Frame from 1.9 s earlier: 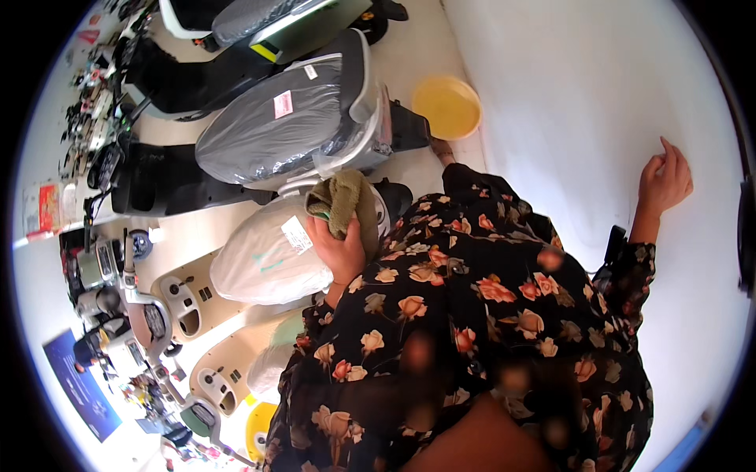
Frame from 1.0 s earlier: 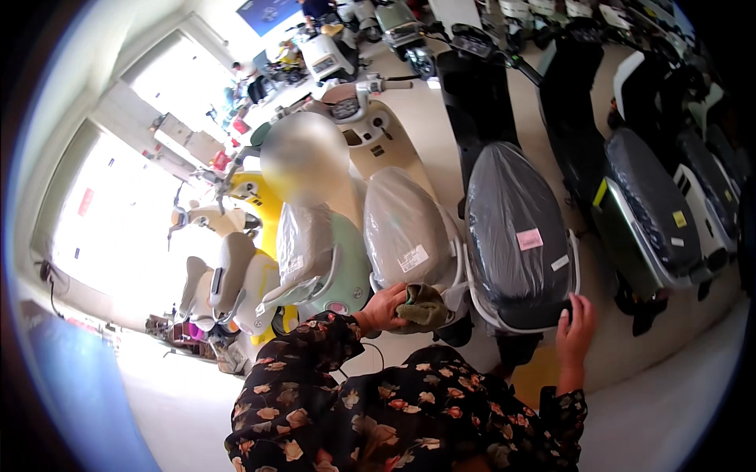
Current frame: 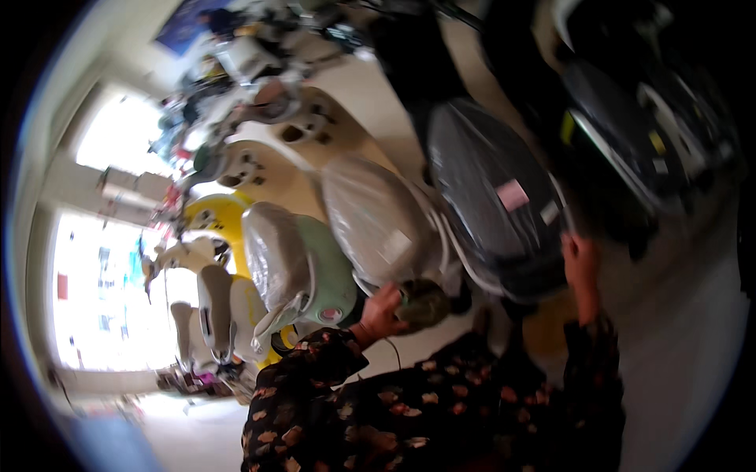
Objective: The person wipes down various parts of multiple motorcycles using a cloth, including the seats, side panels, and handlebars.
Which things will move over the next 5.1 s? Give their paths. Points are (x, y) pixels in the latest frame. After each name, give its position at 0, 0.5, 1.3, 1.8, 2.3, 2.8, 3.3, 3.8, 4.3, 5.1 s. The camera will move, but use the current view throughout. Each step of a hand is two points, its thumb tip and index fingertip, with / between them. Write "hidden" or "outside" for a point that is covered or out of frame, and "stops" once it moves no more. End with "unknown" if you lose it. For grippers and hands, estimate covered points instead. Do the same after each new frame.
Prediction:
olive green cloth: (422, 303) (416, 308) (418, 306) (414, 308) (401, 319) (453, 247) (570, 210) (498, 161) (512, 170) (535, 185)
left hand: (407, 318)/(404, 294) (411, 324)/(405, 292) (416, 322)/(407, 292) (414, 322)/(399, 293) (404, 327)/(387, 302) (442, 249)/(428, 240) (513, 195)/(502, 177) (493, 202)/(486, 184) (481, 203)/(477, 187) (484, 203)/(483, 189)
right hand: (564, 237)/(565, 243) (563, 241)/(562, 243) (566, 241)/(563, 241) (527, 216)/(518, 195) (518, 224)/(508, 197) (524, 234)/(510, 223) (576, 181)/(564, 183) (504, 163)/(502, 143) (493, 145)/(492, 127) (538, 190)/(534, 169)

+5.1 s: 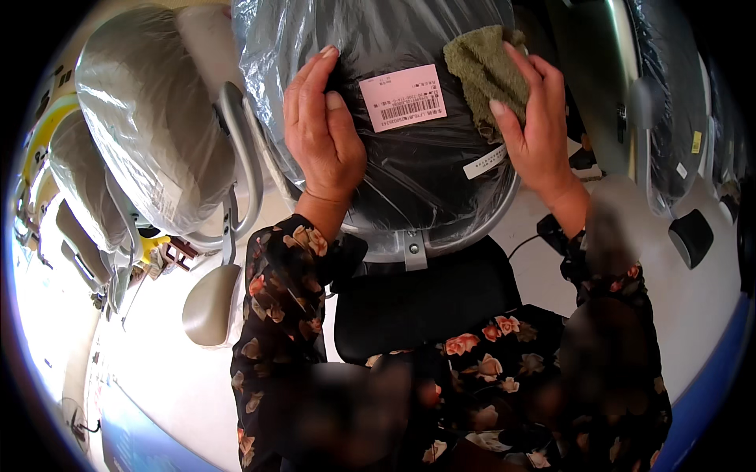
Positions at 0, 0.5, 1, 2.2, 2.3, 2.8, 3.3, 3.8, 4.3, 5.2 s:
olive green cloth: (487, 73) hidden hidden (506, 85) (550, 76) (527, 48) (507, 120) (508, 129) (518, 79) (512, 123)
left hand: (325, 95)/(331, 54) (326, 99)/(332, 57) (330, 94)/(332, 56) (334, 93)/(338, 74) (333, 96)/(339, 78) (337, 91)/(340, 75) (338, 94)/(339, 77) (335, 90)/(331, 75) (340, 83)/(331, 61) (343, 75)/(337, 60)

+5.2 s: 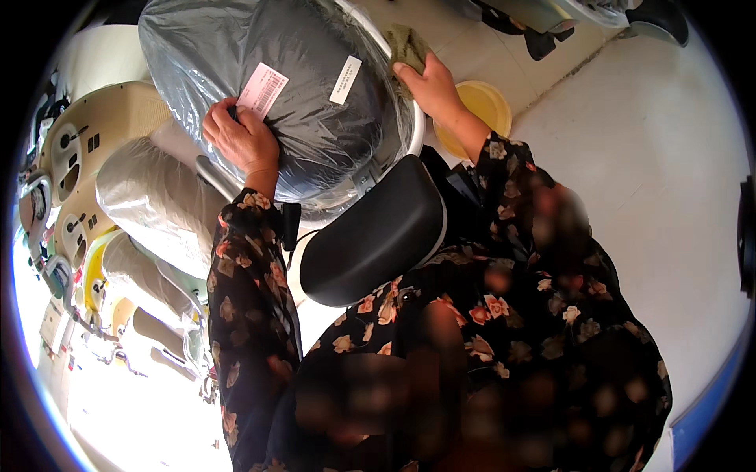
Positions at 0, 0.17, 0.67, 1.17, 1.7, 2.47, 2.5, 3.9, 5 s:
olive green cloth: (405, 51) (430, 87) (405, 46) (409, 19) (425, 61) (418, 46) (417, 47) (416, 53) (419, 144)
right hand: (397, 68)/(414, 60) (416, 94)/(425, 83) (394, 63)/(409, 52) (398, 27)/(409, 29) (412, 78)/(421, 59) (406, 70)/(409, 53) (407, 70)/(409, 53) (414, 78)/(420, 52) (418, 165)/(431, 123)

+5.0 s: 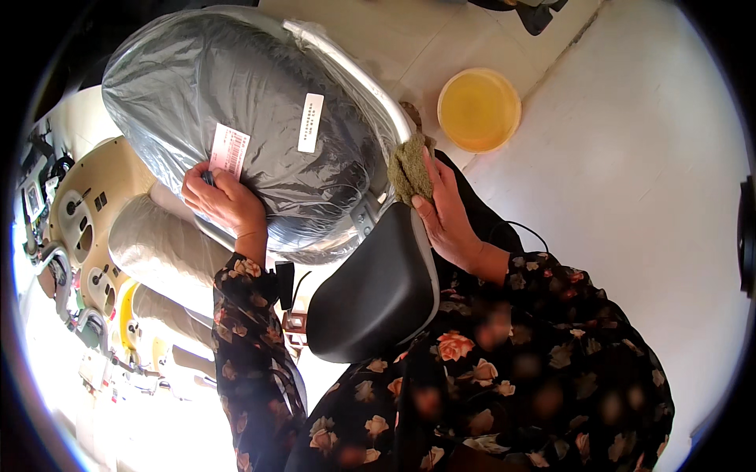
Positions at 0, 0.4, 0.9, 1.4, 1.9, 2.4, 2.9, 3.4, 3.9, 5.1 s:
olive green cloth: (410, 169) (338, 64) (406, 182) (411, 132) (376, 84) (411, 161) (462, 152) (431, 99) (434, 106) (401, 108)
left hand: (217, 171)/(207, 166) (211, 167)/(201, 164) (205, 164)/(194, 162) (206, 169)/(194, 166) (206, 168)/(194, 167) (211, 168)/(200, 164) (218, 149)/(211, 145) (228, 172)/(214, 166) (229, 165)/(215, 159) (378, 361)/(340, 341)
right hand: (413, 192)/(419, 143) (339, 70)/(329, 42) (402, 195)/(408, 167) (411, 148)/(415, 121) (382, 90)/(383, 90) (416, 159)/(413, 149) (481, 135)/(463, 130) (440, 68)/(424, 75) (437, 86)/(436, 87) (392, 90)/(393, 99)

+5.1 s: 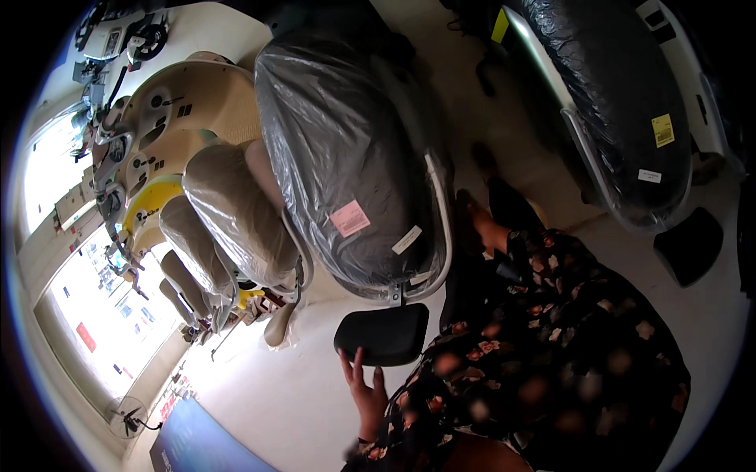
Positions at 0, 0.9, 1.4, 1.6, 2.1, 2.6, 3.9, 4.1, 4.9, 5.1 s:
olive green cloth: (463, 216) (408, 111) (399, 79) (389, 78) (393, 66) (397, 68) hidden hidden hidden hidden
left hand: (370, 368)/(357, 348) (370, 349)/(373, 344) (302, 190)/(289, 173) (326, 161)/(301, 142) (327, 160)/(303, 140) (329, 159)/(303, 140) (331, 163)/(306, 143) (332, 164)/(308, 143) (334, 159)/(312, 136) (325, 159)/(302, 140)
right hand: (465, 203)/(462, 204) (413, 123)/(416, 109) (398, 80)/(406, 84) (391, 76)/(399, 78) (387, 70)/(392, 69) (400, 71)/(401, 72) (435, 127)/(434, 124) (447, 181)/(448, 174) (467, 150)/(476, 140) (468, 201)/(473, 194)

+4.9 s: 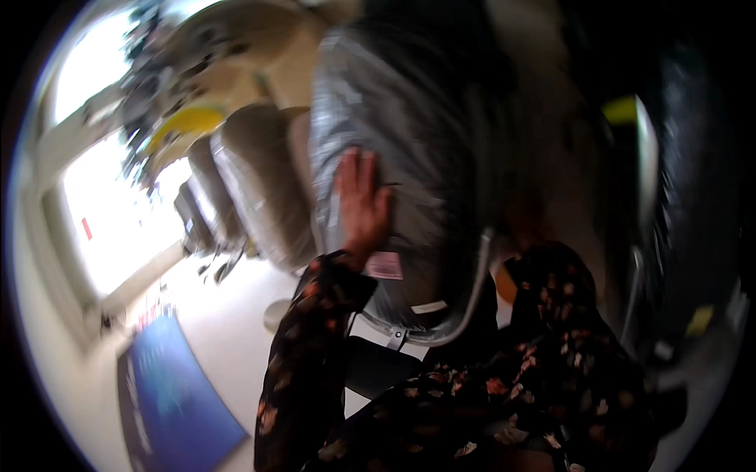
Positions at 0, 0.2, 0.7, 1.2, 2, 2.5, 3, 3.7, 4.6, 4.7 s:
olive green cloth: hidden hidden (483, 128) (494, 239) (617, 215) (608, 94) (630, 74) (635, 67) (600, 68) (587, 85)
right hand: (517, 199)/(530, 191) (498, 247)/(505, 240) (480, 151)/(491, 133) (493, 253)/(491, 231) (600, 231)/(604, 222) (604, 117)/(608, 107) (616, 93)/(620, 87) (619, 85)/(620, 82) (592, 74)/(589, 56) (574, 95)/(572, 81)

